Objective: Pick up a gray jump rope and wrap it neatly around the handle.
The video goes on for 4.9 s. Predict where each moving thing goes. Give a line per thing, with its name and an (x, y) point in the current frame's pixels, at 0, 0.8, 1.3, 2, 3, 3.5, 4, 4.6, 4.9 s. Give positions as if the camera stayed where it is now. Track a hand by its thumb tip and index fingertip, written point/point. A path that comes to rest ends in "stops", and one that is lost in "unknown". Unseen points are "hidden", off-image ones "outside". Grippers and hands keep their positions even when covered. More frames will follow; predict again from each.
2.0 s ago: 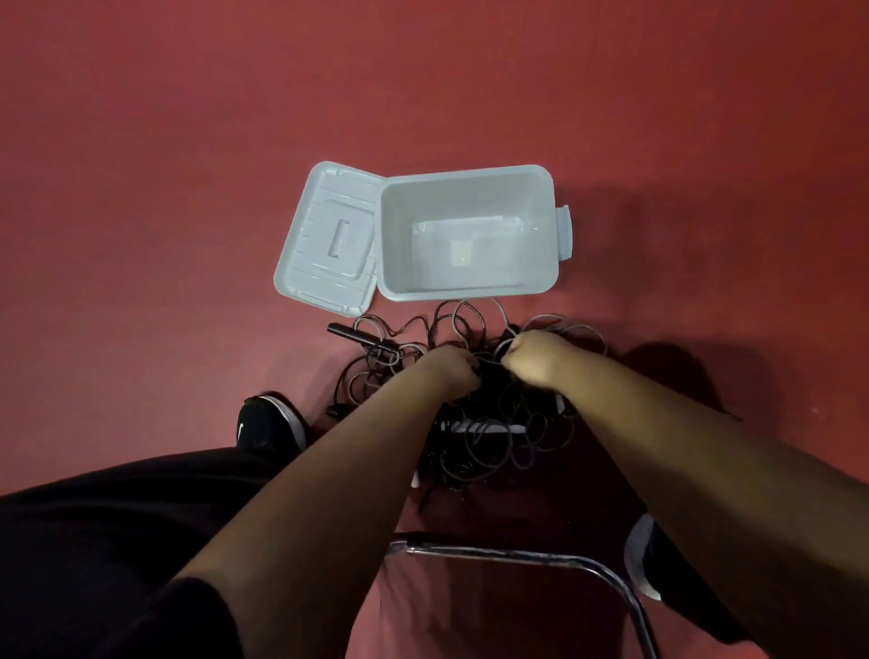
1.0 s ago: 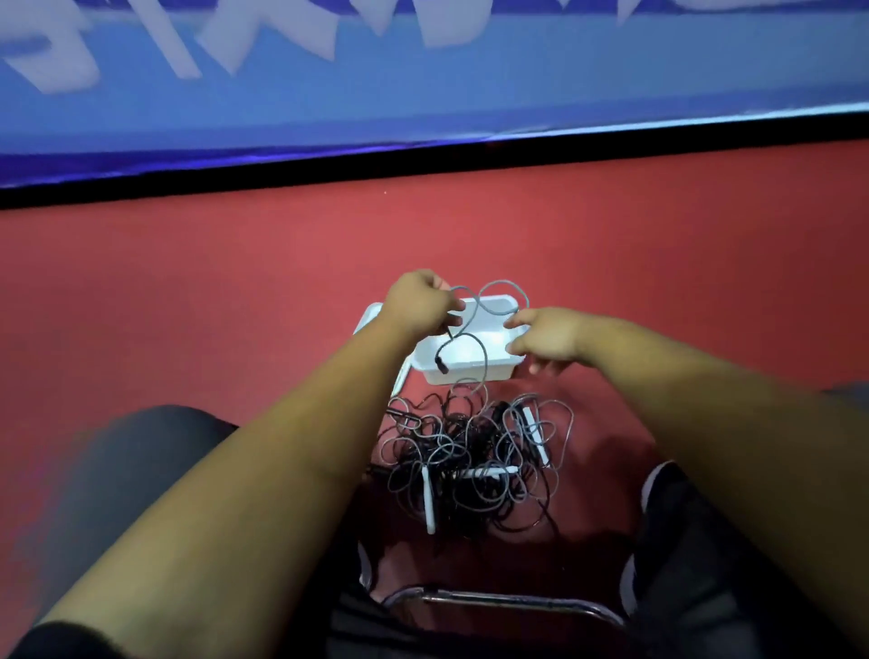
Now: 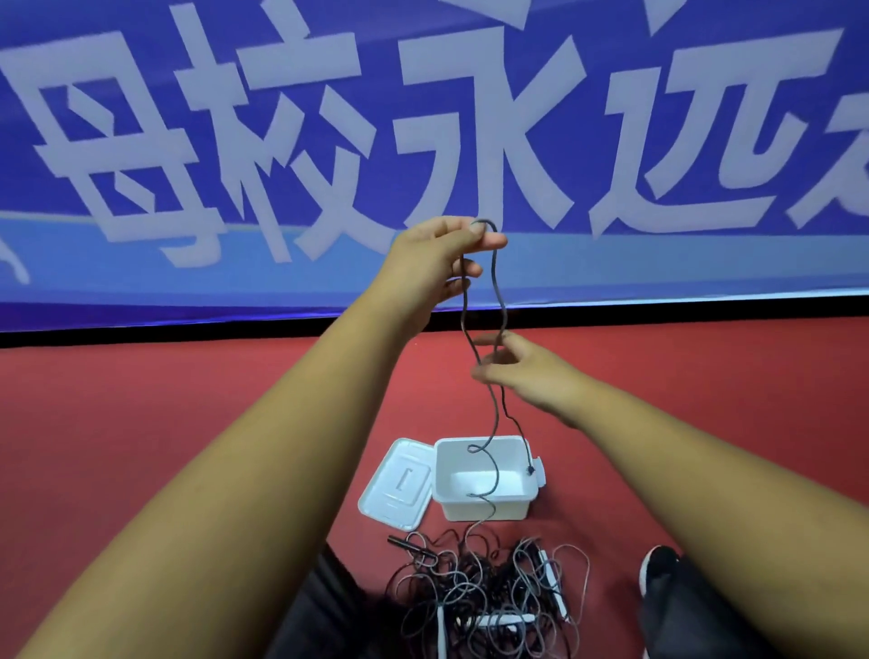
gray jump rope with black handles: (486, 333) (499, 383) (517, 377) (478, 395) (465, 417) (497, 399) (526, 386) (486, 416) (477, 419)
left hand: (480, 228)/(483, 233) (461, 375)/(459, 392) (515, 422)/(518, 420) (454, 356)/(463, 358) (428, 354)/(434, 357) (461, 404)/(478, 401) (488, 456)/(495, 465) (453, 362)/(458, 363) (434, 373)/(443, 359)
right hand: (472, 371)/(473, 345) (494, 373)/(494, 375) (516, 350)/(518, 353) (489, 381)/(482, 421) (448, 446)/(453, 446) (485, 382)/(486, 384) (540, 347)/(539, 345) (479, 429)/(469, 427) (467, 409)/(464, 424)

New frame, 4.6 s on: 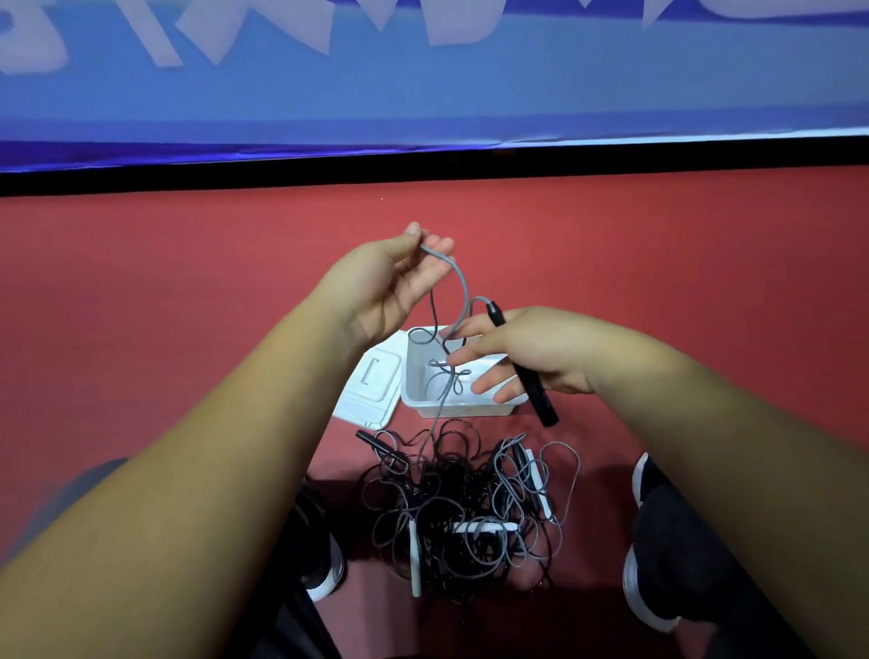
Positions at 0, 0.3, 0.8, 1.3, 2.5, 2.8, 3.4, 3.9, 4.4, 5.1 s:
gray jump rope with black handles: (475, 326) (461, 330) (517, 281) (552, 290) (500, 309) (529, 295) (515, 351) (493, 344) (505, 323) (511, 356)
left hand: (422, 237)/(430, 239) (391, 255)/(407, 232) (449, 320)/(496, 305) (468, 372)/(481, 382) (445, 322)/(476, 297) (477, 364)/(488, 366) (463, 299)/(487, 310) (410, 257)/(429, 259) (429, 329)/(463, 327) (468, 337)/(483, 346)
right hand: (464, 349)/(448, 343) (446, 319)/(440, 342) (537, 221)/(535, 221) (592, 225)/(564, 222) (501, 261)/(492, 271) (560, 220)/(551, 223) (520, 342)/(495, 335) (487, 327)/(483, 342) (490, 274)/(475, 280) (533, 303)/(517, 300)

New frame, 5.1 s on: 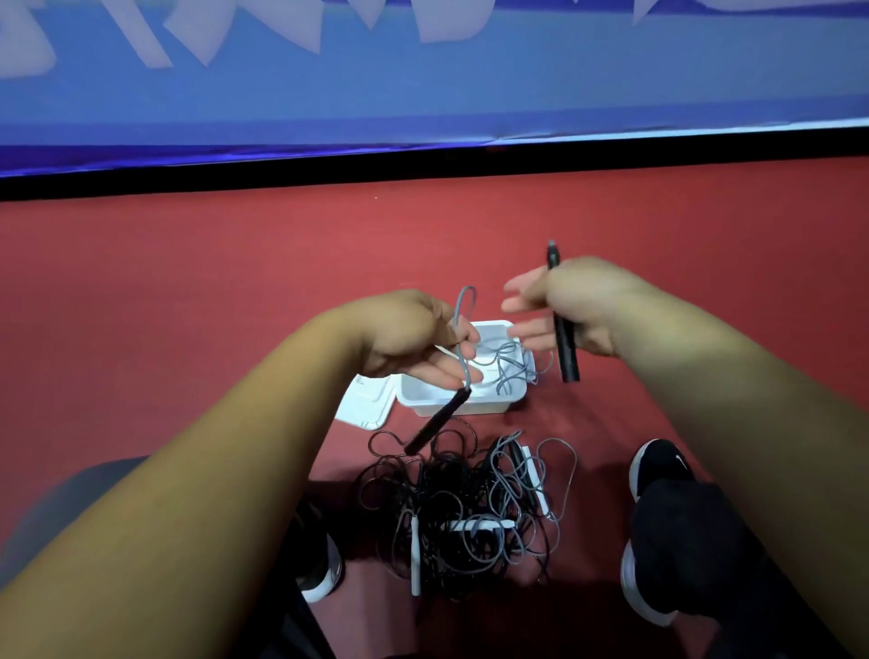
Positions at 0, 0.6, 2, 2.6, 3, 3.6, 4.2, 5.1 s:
gray jump rope with black handles: (502, 353) (496, 352) (469, 281) (477, 272) (482, 272) (505, 244) (571, 215) (470, 279)
left hand: (458, 335)/(474, 344) (428, 282)/(429, 321) (453, 250)/(453, 260) (461, 235)/(457, 240) (462, 238)/(440, 241) (460, 270)/(478, 301) (505, 279)/(504, 305) (445, 224)/(449, 259)
right hand: (524, 300)/(508, 297) (461, 329)/(458, 348) (499, 286)/(499, 291) (445, 285)/(472, 278) (476, 294)/(480, 282) (483, 253)/(478, 259) (549, 196)/(543, 202) (468, 307)/(471, 312)

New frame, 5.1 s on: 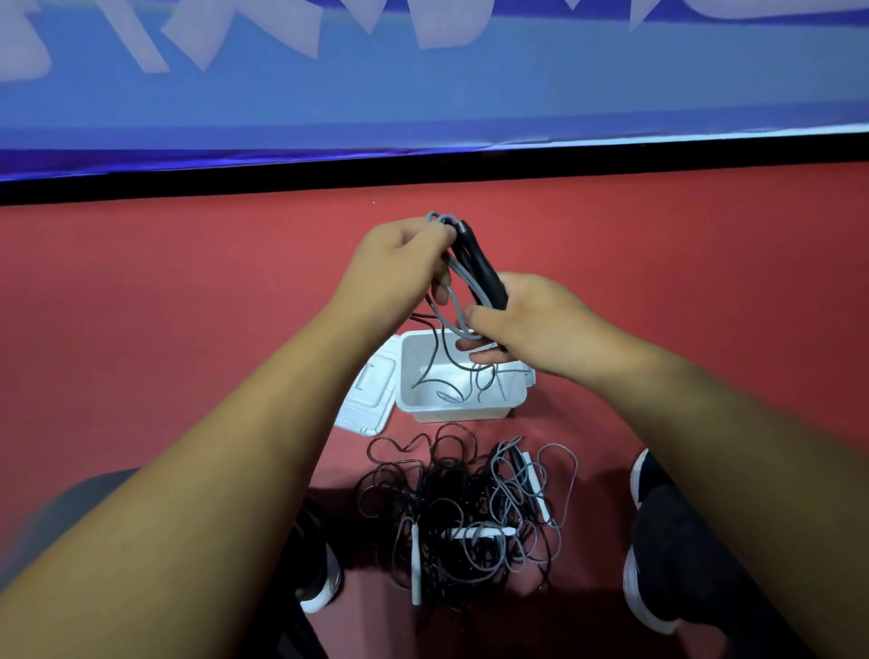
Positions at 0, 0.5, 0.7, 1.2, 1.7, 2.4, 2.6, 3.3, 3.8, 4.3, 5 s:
gray jump rope with black handles: (472, 285) (477, 302) (474, 300) (476, 280) (504, 268) (462, 371) (467, 361) (478, 277) (505, 255) (465, 277) (468, 275)
left hand: (448, 230)/(452, 265) (468, 245)/(465, 259) (454, 241)/(454, 256) (446, 213)/(446, 245) (427, 325)/(432, 333) (481, 324)/(476, 315) (480, 324)/(479, 317) (434, 326)/(424, 329) (477, 256)/(471, 298) (462, 219)/(463, 270) (462, 213)/(460, 257)
right hand: (471, 314)/(473, 318) (471, 339)/(477, 350) (455, 324)/(470, 336) (466, 309)/(465, 317) (486, 281)/(486, 291) (487, 430)/(474, 411) (483, 412)/(489, 399) (462, 275)/(476, 296) (497, 248)/(501, 253) (460, 294)/(462, 298) (461, 289)/(451, 285)

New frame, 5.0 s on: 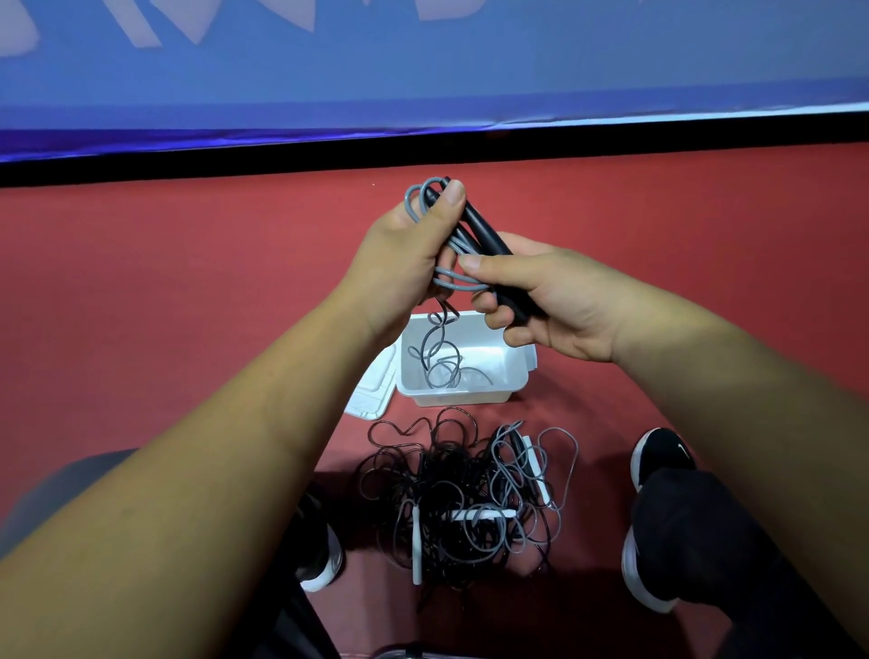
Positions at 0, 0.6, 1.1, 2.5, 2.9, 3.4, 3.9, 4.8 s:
gray jump rope with black handles: (470, 251) (469, 246) (467, 244) (464, 320) (468, 350) (490, 298) (500, 260) (478, 264)
left hand: (464, 186)/(462, 233) (453, 202)/(450, 234) (434, 217)/(437, 230) (448, 318)/(457, 316) (480, 324)/(484, 308) (457, 323)/(467, 307) (482, 281)/(476, 305) (468, 204)/(471, 234)
right hand: (462, 266)/(452, 262) (471, 253)/(478, 266) (469, 257)/(475, 262) (495, 361)/(511, 368) (492, 395)/(491, 381) (500, 324)/(492, 319) (501, 242)/(498, 270) (482, 265)/(484, 275)

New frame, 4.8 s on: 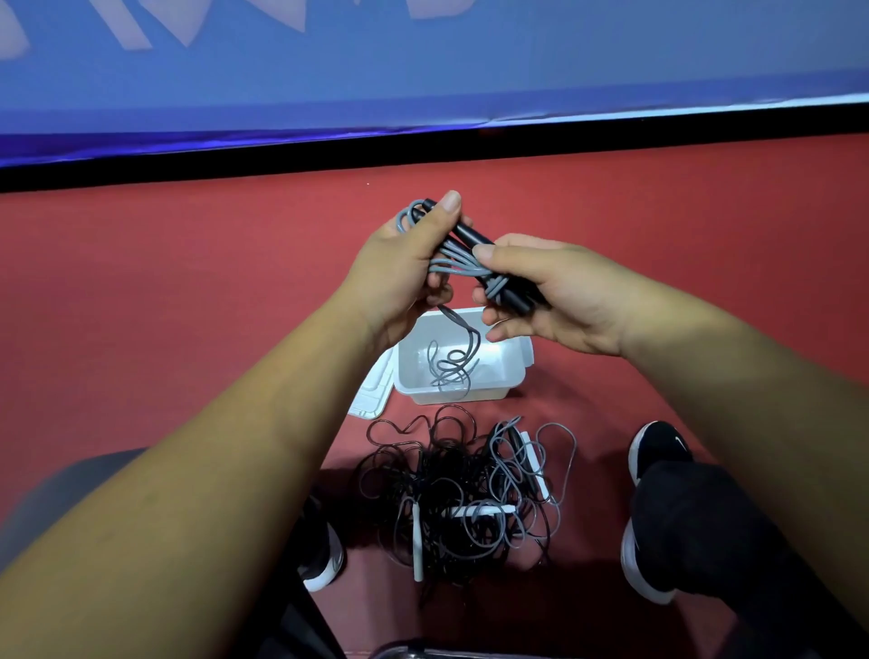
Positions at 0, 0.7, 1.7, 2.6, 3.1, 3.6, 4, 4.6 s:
gray jump rope with black handles: (471, 261) (506, 238) (534, 220) (473, 332) (507, 306) (504, 265) (500, 264) (522, 249)
left hand: (460, 202)/(463, 231) (490, 262)/(488, 297) (459, 294)/(453, 287) (474, 276)/(484, 276) (486, 292)/(515, 290) (466, 323)/(475, 317) (479, 317)/(461, 305) (487, 247)/(497, 270)
right hand: (475, 262)/(477, 272) (510, 236)/(500, 251) (534, 218)/(550, 227) (502, 362)/(474, 369) (525, 331)/(521, 329) (506, 289)/(513, 290) (507, 230)/(501, 274) (529, 225)/(529, 260)

